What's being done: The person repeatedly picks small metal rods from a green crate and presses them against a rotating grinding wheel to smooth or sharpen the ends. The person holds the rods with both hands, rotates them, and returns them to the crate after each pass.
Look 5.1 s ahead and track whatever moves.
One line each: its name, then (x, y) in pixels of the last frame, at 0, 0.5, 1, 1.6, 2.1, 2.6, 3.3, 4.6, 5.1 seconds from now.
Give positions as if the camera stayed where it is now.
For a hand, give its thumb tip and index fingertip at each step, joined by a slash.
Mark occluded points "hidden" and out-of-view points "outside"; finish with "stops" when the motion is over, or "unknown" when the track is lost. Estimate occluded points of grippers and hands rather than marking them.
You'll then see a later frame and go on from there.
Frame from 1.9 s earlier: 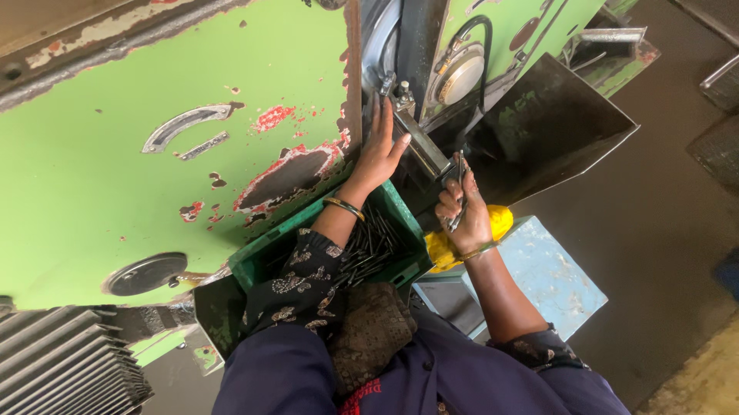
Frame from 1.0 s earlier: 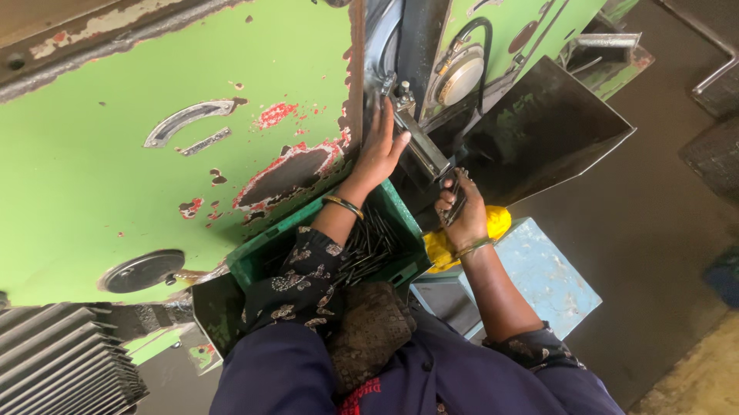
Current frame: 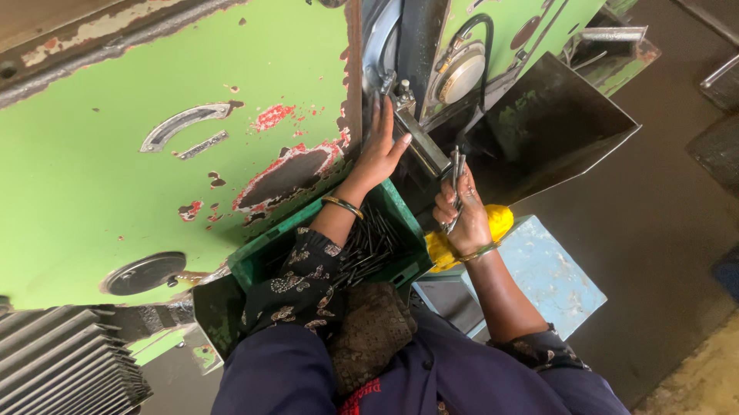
left hand: (408, 136)/(385, 97) (426, 162)/(383, 96) (421, 153)/(384, 98) (414, 143)/(385, 97) (411, 135)/(384, 93) (414, 140)/(385, 96) (420, 153)/(385, 98) (407, 132)/(383, 97) (425, 164)/(383, 96)
right hand: (467, 179)/(457, 157) (461, 176)/(446, 161) (460, 174)/(449, 160) (460, 175)/(446, 165) (457, 175)/(453, 178) (457, 176)/(454, 172) (465, 171)/(452, 166) (457, 178)/(456, 171) (468, 174)/(462, 172)

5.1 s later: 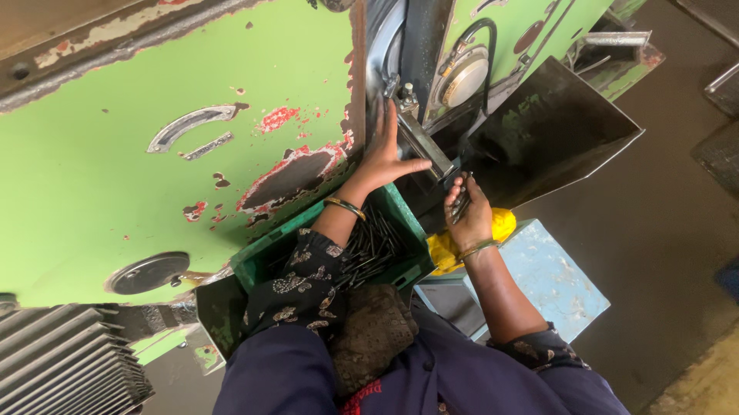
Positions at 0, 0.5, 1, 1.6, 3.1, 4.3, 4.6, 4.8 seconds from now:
left hand: (428, 167)/(387, 99) (413, 142)/(389, 100) (429, 169)/(386, 101) (410, 133)/(388, 97) (429, 169)/(387, 99) (413, 142)/(388, 101) (419, 145)/(389, 97) (427, 168)/(386, 101)
right hand: (471, 177)/(464, 175) (472, 176)/(463, 171) (462, 178)/(447, 157) (460, 187)/(464, 168) (461, 176)/(445, 160) (463, 174)/(459, 183) (453, 181)/(454, 183) (458, 179)/(452, 183)

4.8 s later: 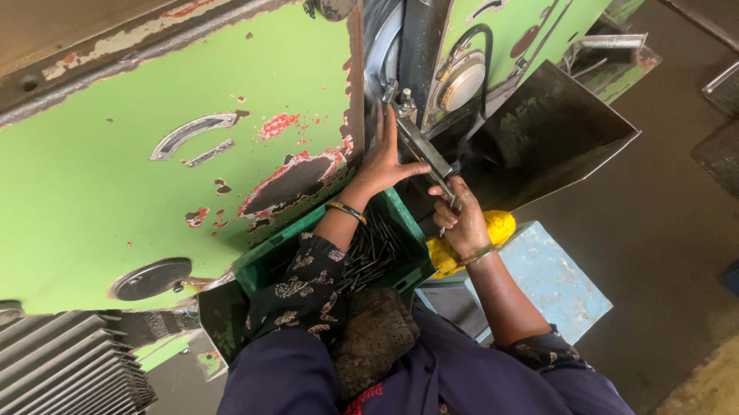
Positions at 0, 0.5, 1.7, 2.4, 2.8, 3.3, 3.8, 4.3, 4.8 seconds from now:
left hand: (427, 171)/(385, 105) (409, 134)/(390, 104) (428, 164)/(388, 102) (426, 146)/(390, 97) (428, 153)/(391, 96) (418, 138)/(392, 95) (415, 139)/(388, 99) (379, 229)/(390, 182) (383, 227)/(400, 191)
right hand: (458, 182)/(452, 186) (461, 189)/(464, 174) (458, 184)/(455, 184) (457, 181)/(451, 181) (456, 180)/(450, 181) (453, 180)/(449, 182) (450, 180)/(446, 183) (439, 199)/(436, 201) (394, 263)/(379, 246)

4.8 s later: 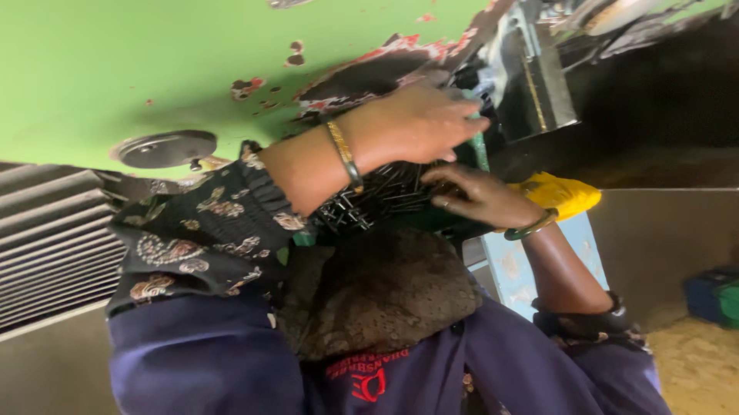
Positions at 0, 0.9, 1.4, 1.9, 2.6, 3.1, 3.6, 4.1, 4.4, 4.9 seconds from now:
bunch of small metal rods: hidden hidden hidden hidden hidden (411, 183) (426, 183) (439, 180) (423, 178) (554, 152)
left hand: (444, 162)/(479, 125) (484, 150)/(485, 147) (465, 164)/(473, 156) (461, 158)/(467, 152) (459, 160)/(470, 148) (470, 152)/(482, 145) (480, 161)/(491, 154) (475, 169)/(497, 149) (462, 164)/(492, 145) (481, 123)/(529, 60)
right hand: (439, 204)/(429, 180) (296, 222)/(270, 220) (295, 232)/(281, 228) (288, 231)/(277, 229) (316, 203)/(297, 200) (404, 190)/(388, 175) (410, 202)/(402, 187) (417, 161)/(411, 141) (421, 201)/(410, 179) (553, 152)/(537, 159)

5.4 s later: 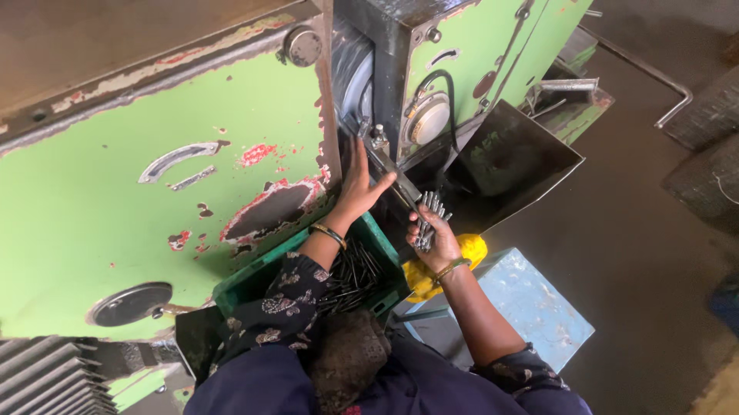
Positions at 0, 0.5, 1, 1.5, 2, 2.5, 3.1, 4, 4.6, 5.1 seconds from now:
left hand: (395, 175)/(357, 136) (388, 171)/(359, 136) (393, 180)/(363, 134) (399, 185)/(361, 138) (395, 176)/(363, 134) (405, 201)/(361, 136) (389, 171)/(365, 136) (390, 170)/(364, 134) (401, 195)/(361, 138) (385, 171)/(362, 137)
right hand: (425, 211)/(422, 209) (431, 208)/(428, 208) (438, 206)/(433, 202) (431, 217)/(427, 216) (436, 208)/(431, 206) (432, 208)/(429, 207) (429, 208)/(427, 203) (434, 209)/(430, 208) (440, 202)/(431, 198) (444, 214)/(430, 195)

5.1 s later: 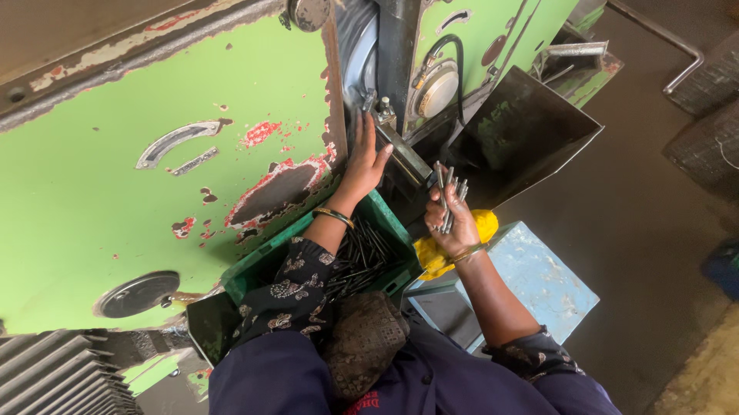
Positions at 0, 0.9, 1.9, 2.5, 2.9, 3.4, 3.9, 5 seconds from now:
left hand: (391, 146)/(367, 111) (388, 138)/(367, 107) (391, 146)/(366, 110) (402, 158)/(365, 111) (406, 158)/(365, 113) (401, 155)/(366, 110) (396, 145)/(366, 109) (412, 180)/(364, 113)
right hand: (455, 189)/(440, 170) (446, 182)/(439, 170) (440, 183)/(441, 188) (438, 185)/(435, 187) (444, 183)/(439, 177) (448, 182)/(441, 178) (441, 182)/(439, 188) (451, 179)/(444, 174)

